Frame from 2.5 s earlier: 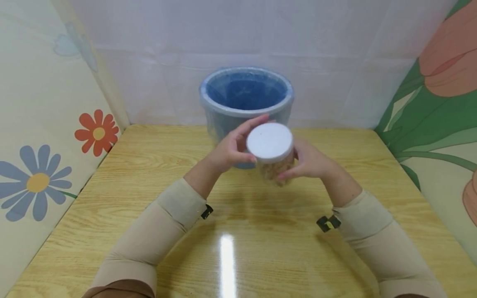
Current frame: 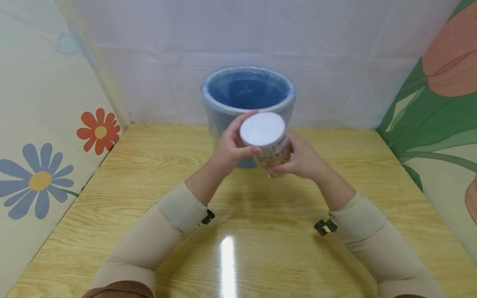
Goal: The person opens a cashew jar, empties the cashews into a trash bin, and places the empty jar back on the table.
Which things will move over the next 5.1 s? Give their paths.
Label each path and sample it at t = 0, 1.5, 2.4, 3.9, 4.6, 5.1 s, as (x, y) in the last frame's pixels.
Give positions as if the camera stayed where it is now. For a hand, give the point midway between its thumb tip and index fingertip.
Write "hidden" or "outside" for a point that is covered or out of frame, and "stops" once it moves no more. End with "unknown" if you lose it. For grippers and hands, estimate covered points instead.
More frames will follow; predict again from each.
clear plastic cashew jar: (271, 156) (289, 139) (294, 134) stops
white round jar lid: (262, 130) (240, 149) (242, 165) (241, 185) (241, 186) (240, 189)
left hand: (249, 128) (230, 149) (233, 165) (232, 182) (232, 186) (229, 188)
right hand: (260, 151) (279, 141) (284, 136) stops

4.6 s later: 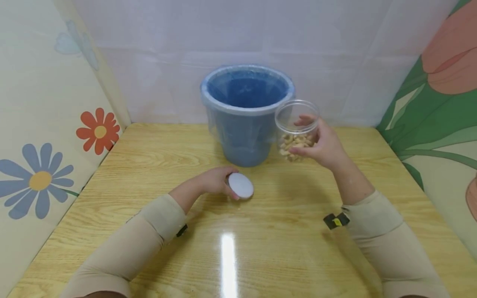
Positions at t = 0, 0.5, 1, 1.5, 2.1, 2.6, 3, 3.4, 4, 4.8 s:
left hand: (231, 185) (229, 187) (229, 188) (229, 189) (228, 188) (225, 171) (218, 152) (204, 124) (196, 98) (196, 99)

